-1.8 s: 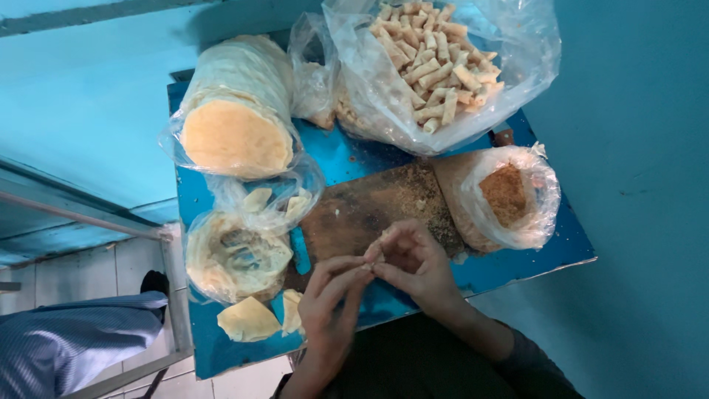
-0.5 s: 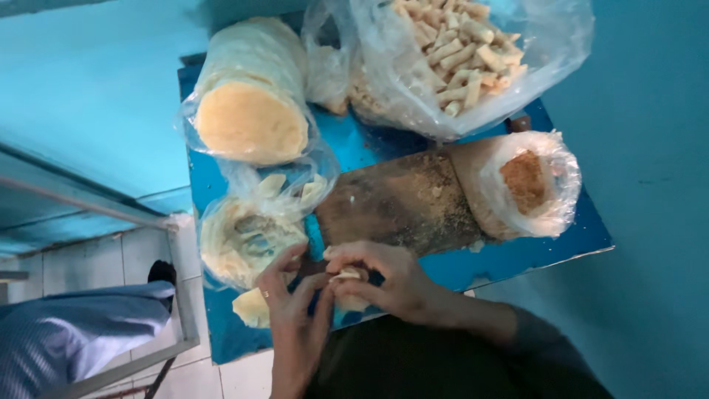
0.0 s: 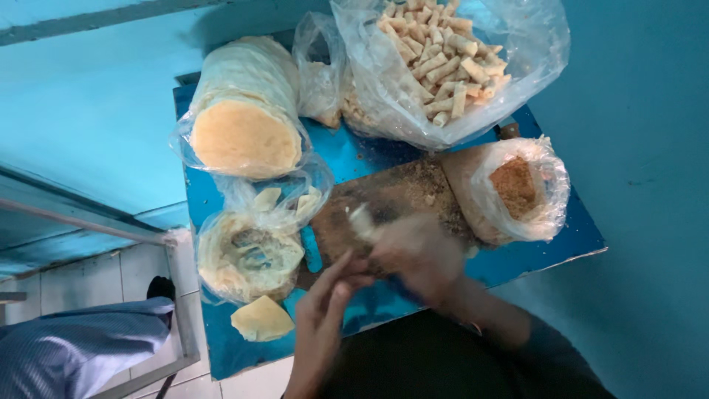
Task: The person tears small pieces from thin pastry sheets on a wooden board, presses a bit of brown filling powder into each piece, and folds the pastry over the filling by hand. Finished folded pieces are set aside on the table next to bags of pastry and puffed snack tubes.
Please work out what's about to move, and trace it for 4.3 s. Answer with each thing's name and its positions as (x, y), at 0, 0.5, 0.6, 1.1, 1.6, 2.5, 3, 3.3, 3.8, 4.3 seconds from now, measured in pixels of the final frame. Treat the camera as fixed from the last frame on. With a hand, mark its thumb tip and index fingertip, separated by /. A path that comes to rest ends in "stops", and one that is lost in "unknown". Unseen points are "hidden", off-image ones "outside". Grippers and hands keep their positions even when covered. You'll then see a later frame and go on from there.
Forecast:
thin pale pastry piece: hidden hidden hidden (362, 272) (388, 275) (349, 228) (347, 245) (366, 241) (366, 246) (366, 251)
crumpled yellowish pastry piece: (363, 224) (336, 262) (339, 267) (317, 279) (274, 283) (348, 312) stops
left hand: (346, 287)/(349, 260) (326, 276)/(349, 263) (326, 281)/(344, 261) (290, 284)/(309, 249) (243, 293)/(260, 259) (324, 251)/(333, 235) (371, 284)/(348, 257) (389, 280)/(364, 254) (400, 285)/(369, 257) (400, 299)/(366, 265)
right hand: (383, 253)/(381, 239) (368, 270)/(369, 247) (370, 258)/(370, 231) (376, 272)/(380, 233) (400, 277)/(394, 245) (375, 238)/(358, 214) (375, 249)/(355, 223) (390, 238)/(375, 212) (302, 254)/(303, 248) (372, 256)/(355, 241)

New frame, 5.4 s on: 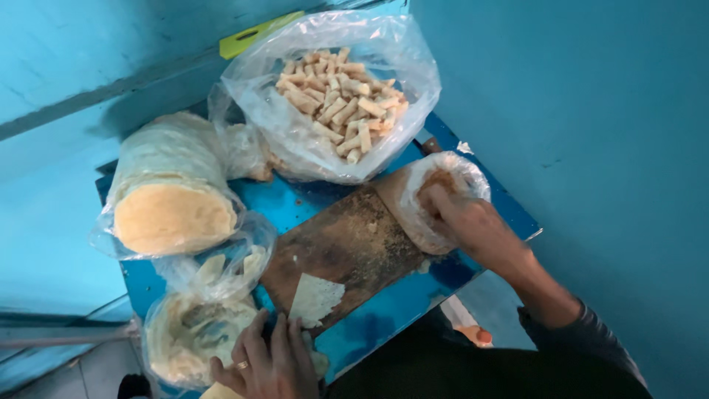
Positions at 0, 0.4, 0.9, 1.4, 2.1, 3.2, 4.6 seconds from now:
thin pale pastry piece: (315, 299) (315, 299) (317, 297) (323, 292) (323, 290) (312, 281) (313, 276)
left hand: (294, 323)/(282, 317) (306, 323)/(296, 320) (311, 320)/(304, 317) (312, 331)/(312, 304) (327, 314)/(322, 306) (316, 298)/(305, 299) (308, 296)/(308, 279)
right hand: (434, 224)/(433, 204) (399, 245)/(412, 214) (350, 295)/(338, 278) (345, 291)/(340, 261) (350, 296)/(343, 259) (328, 288)/(330, 281) (327, 288)/(322, 275)

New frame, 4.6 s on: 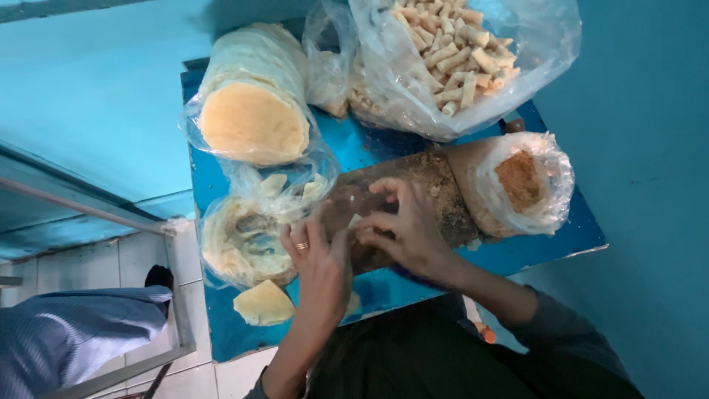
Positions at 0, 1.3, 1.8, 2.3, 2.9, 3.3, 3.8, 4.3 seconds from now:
thin pale pastry piece: (357, 224) (357, 211) (366, 250) (475, 82) hidden hidden hidden hidden
crumpled yellowish pastry piece: (352, 303) (352, 303) (352, 303) (352, 303) (329, 295) (408, 215) (369, 242) (384, 262)
left hand: (344, 242)/(347, 226) (314, 268)/(301, 243) (349, 260)/(347, 240) (339, 280)/(313, 247) (296, 293)/(277, 272) (299, 289)/(287, 270) (359, 254)/(353, 240) (370, 269)/(375, 247)
right hand: (364, 240)/(362, 226) (362, 221)/(359, 207) (370, 245)/(358, 233) (465, 121)/(479, 83) (348, 317)/(335, 304) (417, 227)/(412, 212) (389, 240)/(386, 221) (394, 239)/(392, 233)

